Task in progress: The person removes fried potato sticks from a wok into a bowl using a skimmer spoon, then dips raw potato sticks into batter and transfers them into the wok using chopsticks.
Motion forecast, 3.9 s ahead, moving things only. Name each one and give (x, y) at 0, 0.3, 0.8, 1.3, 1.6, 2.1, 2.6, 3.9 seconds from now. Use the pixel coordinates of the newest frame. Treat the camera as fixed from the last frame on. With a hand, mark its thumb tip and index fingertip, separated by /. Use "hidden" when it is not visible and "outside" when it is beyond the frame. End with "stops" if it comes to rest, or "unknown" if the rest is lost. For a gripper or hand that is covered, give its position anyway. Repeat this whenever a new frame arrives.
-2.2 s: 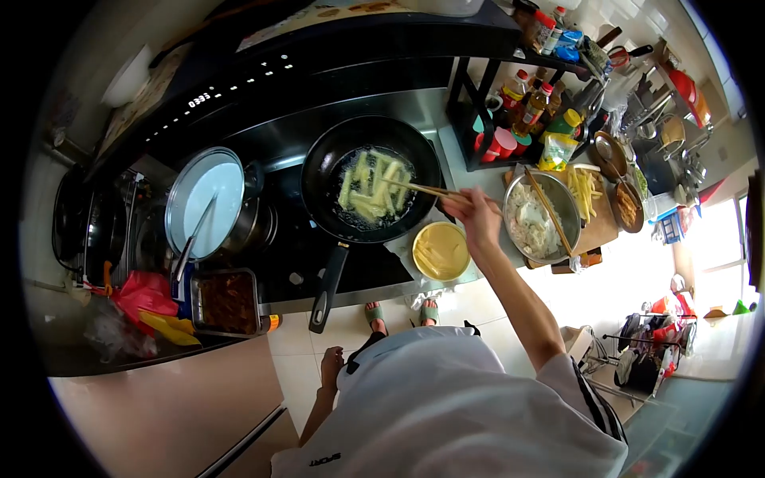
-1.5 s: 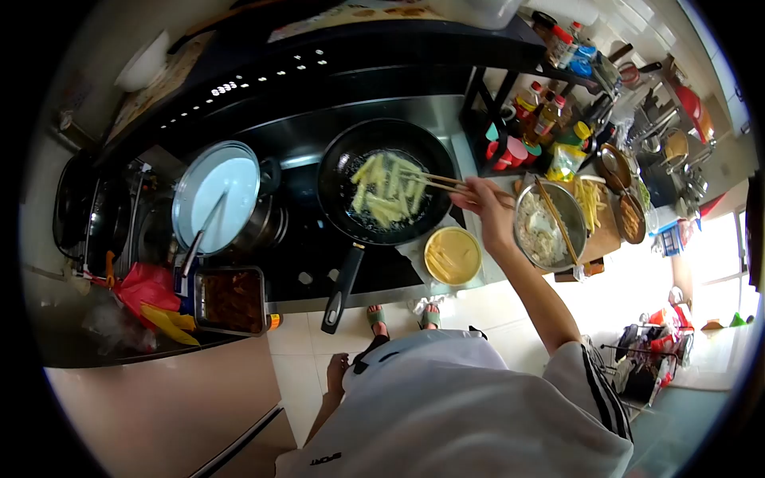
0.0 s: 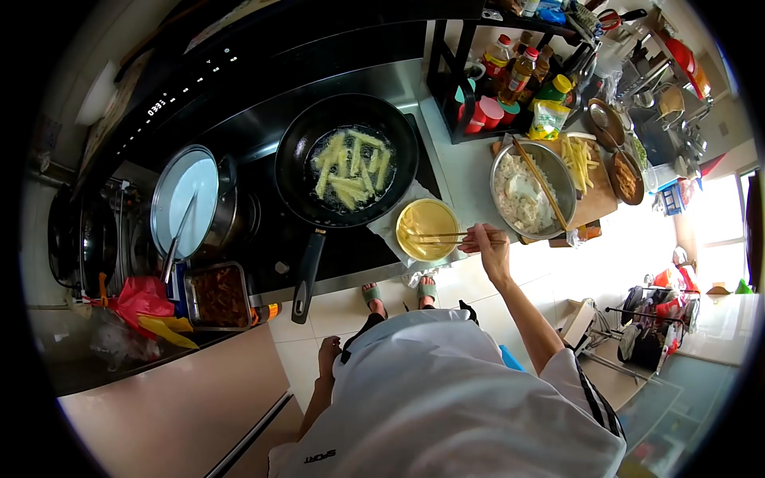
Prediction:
pair of wooden chopsticks: (458, 238) (465, 242) (472, 237) (335, 170) (336, 169) (477, 241) (473, 227) (485, 227)
battered potato stick: hidden hidden (407, 223) (309, 172) (315, 171) stops
right hand: (479, 226)/(469, 234) (492, 232)/(481, 240) (506, 230)/(489, 234) (346, 154)/(339, 165) (348, 151)/(341, 161) (494, 233)/(484, 240) (493, 215)/(481, 224) (504, 214)/(494, 223)

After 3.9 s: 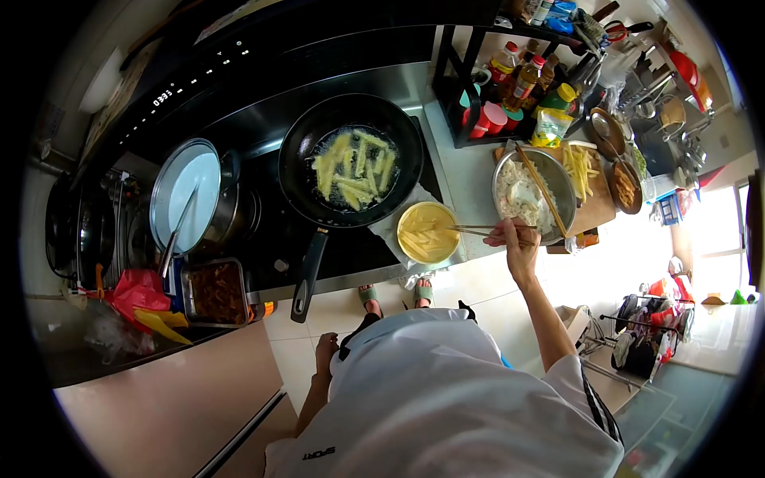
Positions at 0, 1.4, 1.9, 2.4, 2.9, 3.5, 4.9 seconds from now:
pair of wooden chopsticks: (488, 232) (465, 241) (460, 221) (477, 236) (444, 182) (366, 166) (469, 237)
battered potato stick: hidden hidden hidden (430, 236) (386, 183) (326, 182) (330, 182)
left hand: (334, 339)/(335, 335) (333, 340)/(334, 335) (332, 340)/(333, 336) (334, 336)/(335, 333) (332, 338)/(332, 334) (329, 346)/(329, 342) (329, 334)/(324, 324)
right hand: (507, 220)/(497, 228) (493, 227)/(481, 236) (482, 204)/(473, 216) (513, 226)/(499, 233) (489, 172)/(474, 180) (384, 147)/(376, 158) (483, 234)/(474, 238)

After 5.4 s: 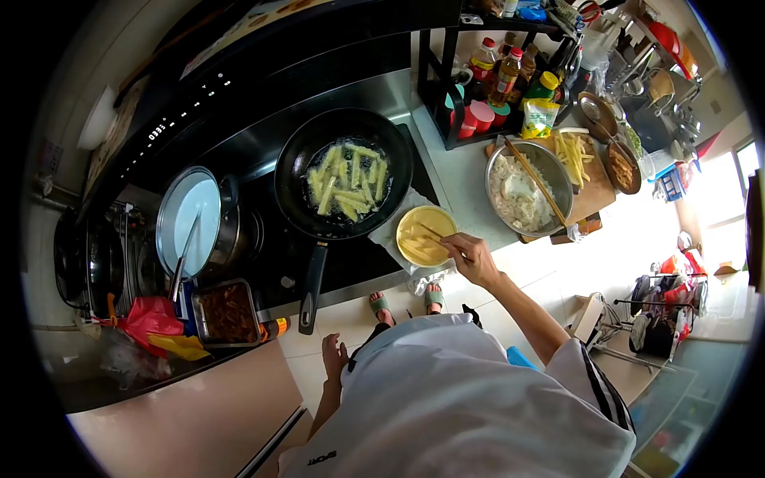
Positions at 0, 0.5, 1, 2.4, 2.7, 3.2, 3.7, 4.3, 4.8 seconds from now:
pair of wooden chopsticks: (447, 241) (444, 242) (451, 241) (463, 244) (462, 239) (469, 231) (471, 236) (448, 234) (455, 230)
right hand: (450, 247)/(445, 243) (449, 250)/(447, 245) (461, 243)/(454, 244) (481, 236)/(473, 241) (479, 229)/(470, 237) (491, 217)/(480, 226) (483, 225)/(473, 231) (453, 229)/(449, 233) (472, 214)/(464, 226)

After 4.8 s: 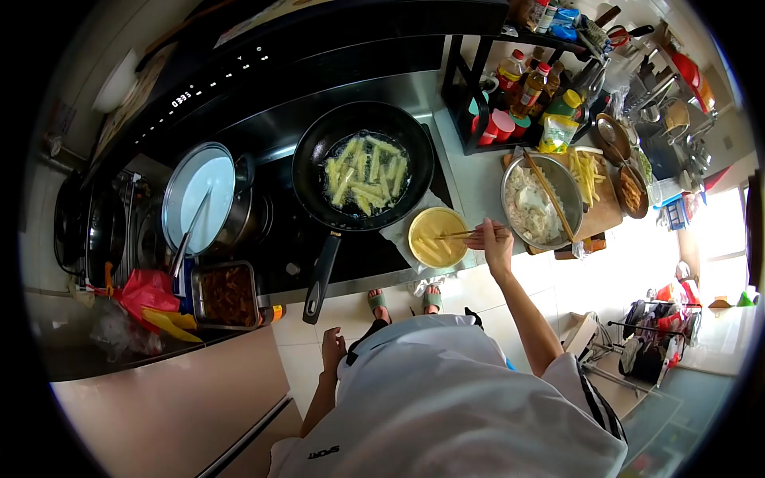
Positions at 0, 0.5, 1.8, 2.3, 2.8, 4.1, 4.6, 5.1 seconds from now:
pair of wooden chopsticks: (470, 234) (473, 252) (486, 220) (382, 140) (447, 181) (447, 257) (475, 256) (476, 246)
battered potato stick: (441, 243) (436, 243) (438, 200) (338, 142) (342, 148) stops
battered potato stick: hidden hidden hidden hidden hidden (436, 244) (434, 243) (436, 228)
right hand: (488, 220)/(479, 231) (493, 245)/(481, 252) (526, 223)/(512, 228) (395, 126)/(387, 136) (481, 180)/(469, 178) (450, 279)/(449, 267) (503, 253)/(488, 256) (511, 248)/(497, 250)

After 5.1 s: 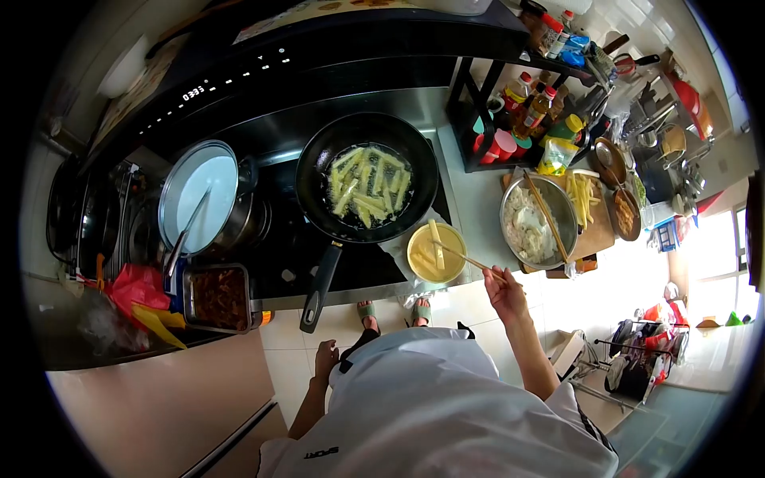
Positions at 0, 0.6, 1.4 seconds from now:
pair of wooden chopsticks: (475, 263) (385, 205) (485, 265)
battered potato stick: (436, 244) (353, 205) (348, 203)
right hand: (509, 267)/(495, 268) (404, 194)/(392, 201) (505, 263)/(494, 266)

